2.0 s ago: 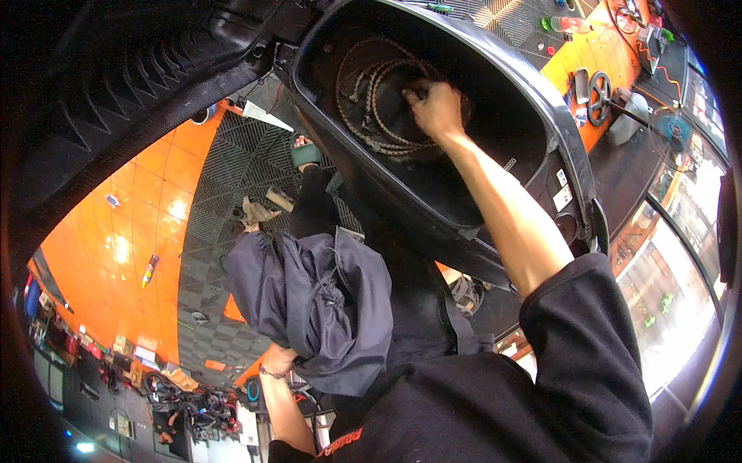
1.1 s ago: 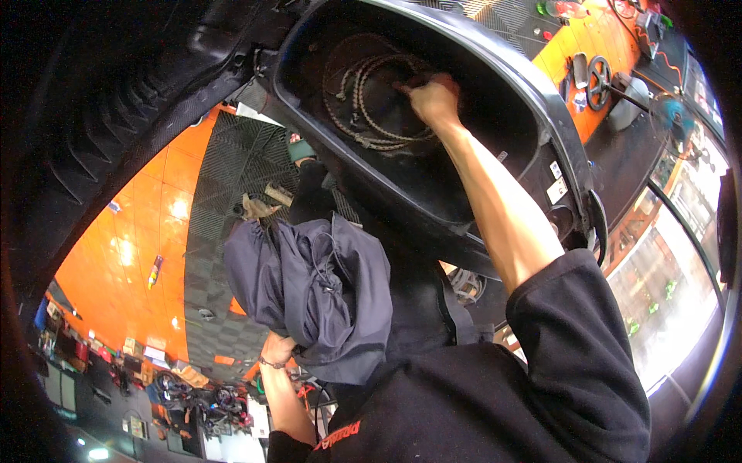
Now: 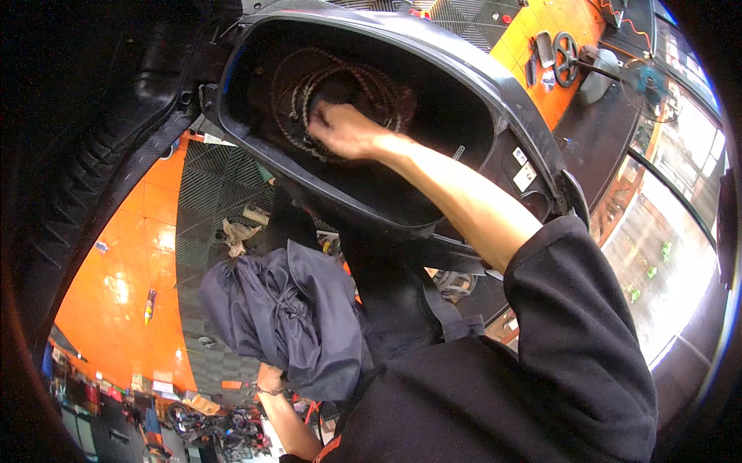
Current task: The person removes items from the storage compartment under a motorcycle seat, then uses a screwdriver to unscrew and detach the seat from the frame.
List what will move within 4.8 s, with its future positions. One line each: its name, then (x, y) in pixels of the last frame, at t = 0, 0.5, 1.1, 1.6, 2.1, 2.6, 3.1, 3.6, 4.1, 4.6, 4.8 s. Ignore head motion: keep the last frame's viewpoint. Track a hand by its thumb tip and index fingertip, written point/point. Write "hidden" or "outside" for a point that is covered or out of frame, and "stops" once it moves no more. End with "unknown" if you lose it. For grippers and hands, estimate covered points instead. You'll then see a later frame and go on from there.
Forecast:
dark grey fabric rain cover: hidden hidden hidden hidden (300, 316) (277, 328) (333, 74) (338, 82) (342, 131) (359, 110) (368, 97)
coiled braided bungee cord: (342, 98) (342, 98) (342, 98) (342, 98) (324, 87) (336, 118) hidden hidden hidden hidden hidden
right hand: (313, 125)/(321, 122) (282, 129)/(278, 122) (325, 74)/(324, 99) (318, 141)/(329, 140) (325, 105)/(350, 101) (350, 167)/(377, 147) (545, 117)/(522, 144) (487, 41)/(471, 45) (383, 114)/(383, 115) (366, 111)/(388, 101) (366, 130)/(382, 123)

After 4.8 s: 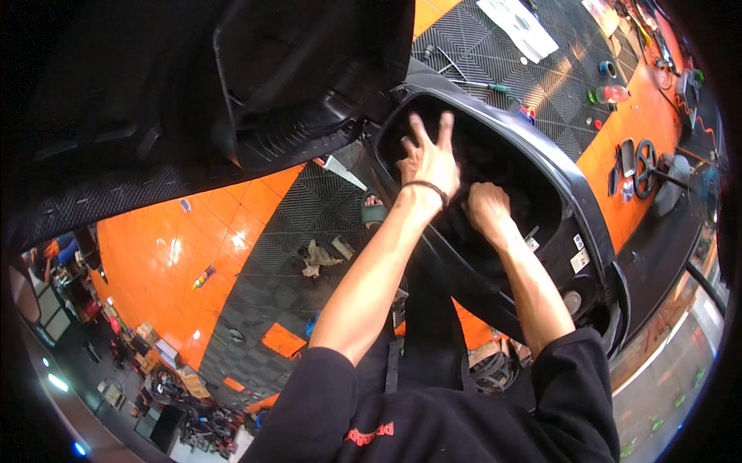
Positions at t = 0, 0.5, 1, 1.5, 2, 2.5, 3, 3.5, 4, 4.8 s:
dark grey fabric rain cover: (473, 174) (468, 197) (456, 190) stops
handful of small screws: hidden hidden (427, 223) (420, 224) (419, 236) (418, 235) hidden hidden hidden hidden
single small screw: hidden hidden hidden hidden hidden hidden (477, 201) (537, 129) hidden hidden
left hand: (458, 173)/(450, 126) (465, 180)/(448, 142) (411, 174)/(447, 156) (400, 177)/(449, 153) (407, 183)/(467, 168) (408, 188)/(458, 181) (369, 190)/(381, 199) (374, 175)/(381, 177) (359, 143)/(369, 152) (356, 149)/(369, 158)
right hand: (464, 202)/(477, 199) (492, 203)/(497, 200) (441, 242)/(425, 205) (451, 233)/(442, 206) (433, 250)/(424, 228) (433, 255)/(431, 235) (482, 206)/(485, 194) (535, 109)/(527, 103) (423, 82)/(426, 85) (395, 91)/(406, 94)

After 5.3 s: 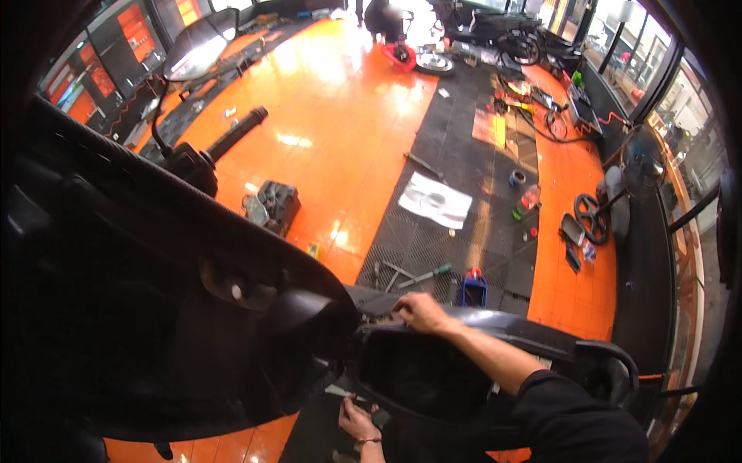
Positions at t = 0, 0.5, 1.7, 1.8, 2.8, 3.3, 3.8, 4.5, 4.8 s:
single small screw: hidden (511, 293) hidden hidden (370, 322) (369, 322) stops
black hinged scooter seat: (174, 307) (174, 307) (186, 383) (188, 391) (247, 428) (248, 423) (231, 405) (223, 393) (223, 391)
left hand: (346, 396)/(357, 391) (360, 376)/(375, 379) (382, 343)/(387, 328) (383, 344)/(387, 329) stops
right hand: (403, 310)/(399, 306) (519, 292)/(514, 290) (418, 309)/(415, 303) (409, 311)/(406, 306) (377, 328)/(375, 326) (374, 328)/(375, 328) stops

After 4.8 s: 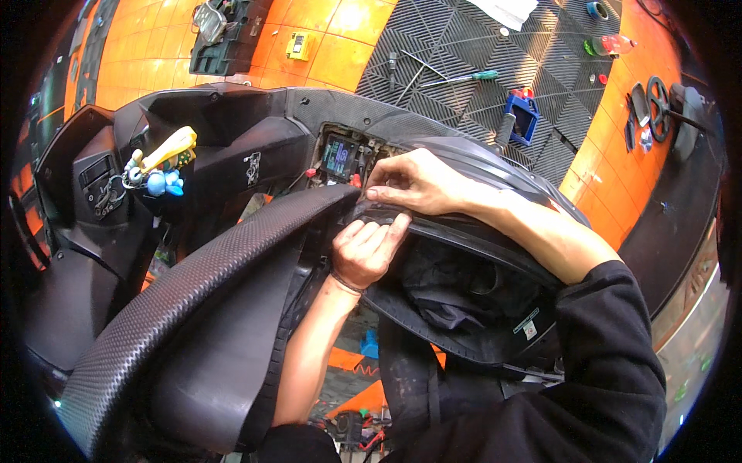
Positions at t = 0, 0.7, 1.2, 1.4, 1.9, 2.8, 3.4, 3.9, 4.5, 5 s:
single small screw: (364, 193) (371, 201) (376, 206) (376, 206) (376, 206) hidden hidden hidden hidden hidden
green-handled screwdriver: (464, 79) (464, 79) (464, 79) (464, 79) (491, 63) (359, 119) (358, 134) (351, 133) (351, 136) (363, 132)
black hinged scooter seat: (203, 324) (269, 265) (292, 279) (300, 288) (299, 304) (205, 323) (203, 313) stops
left hand: (397, 229)/(404, 214) (395, 237)/(405, 224) (393, 276)/(407, 249) (394, 262)/(409, 239) (401, 272)/(418, 255) (398, 222)/(391, 204) (366, 201)/(363, 193) stops
right hand: (374, 204)/(374, 194) (377, 201)/(389, 191) (452, 86)/(456, 76) (451, 90)/(456, 88) (487, 72)/(487, 69) (353, 95)/(342, 89) (347, 98)/(336, 94) (338, 101)/(329, 101) (341, 107)/(335, 109) (354, 103)/(347, 100)

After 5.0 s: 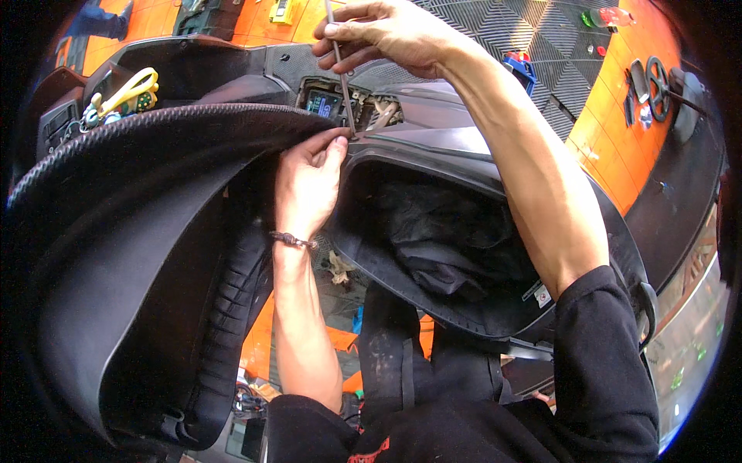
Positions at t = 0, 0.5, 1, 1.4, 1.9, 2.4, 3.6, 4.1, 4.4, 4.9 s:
green-handled screwdriver: (339, 58) (344, 57) (346, 48) (343, 49) (351, 48) hidden (381, 440) (378, 408) (383, 392) (373, 354)
left hand: (344, 138)/(346, 136) (363, 125)/(344, 130) (358, 125)/(343, 126) (365, 124)/(345, 127) (326, 163)/(353, 165) (317, 279)/(351, 257) (330, 382)/(358, 379) (257, 405)/(273, 386) (228, 418)/(229, 395) (192, 389)/(177, 378)
right hand: (329, 29)/(323, 31) (330, 34)/(326, 41) outside outside outside (395, 413)/(359, 398) (371, 405)/(355, 402) (375, 389)/(376, 385) (378, 373)/(382, 366) (368, 328)/(371, 319)

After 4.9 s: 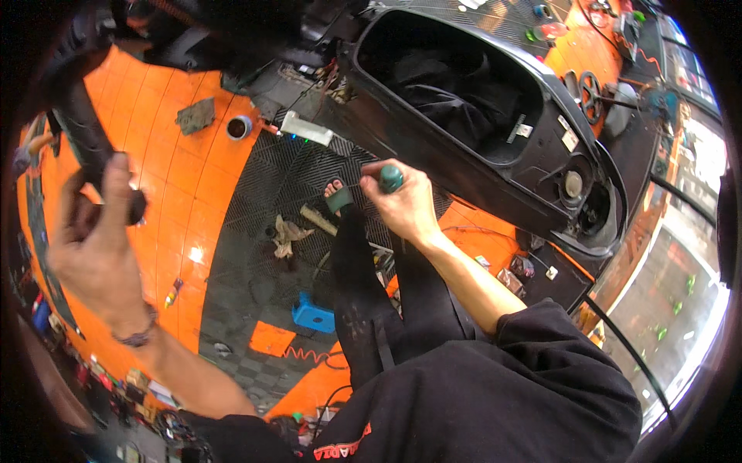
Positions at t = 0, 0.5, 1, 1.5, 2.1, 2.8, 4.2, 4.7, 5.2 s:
green-handled screwdriver: (391, 178) (454, 172) (397, 36) (377, 24) (389, 22) (377, 32) (396, 26) (394, 37) (394, 37)
black hinged scooter seat: (249, 25) (249, 25) (249, 25) (297, 17) (301, 18) (291, 28) (314, 9) (305, 21) (302, 20)
right hand: (371, 178)/(372, 171) (420, 173)/(423, 171) (378, 46)/(372, 36) (370, 40)/(370, 32) (377, 39)/(382, 28) (368, 48)/(371, 38) (374, 29)/(380, 16) (372, 37)/(378, 22) (378, 38)/(387, 29)

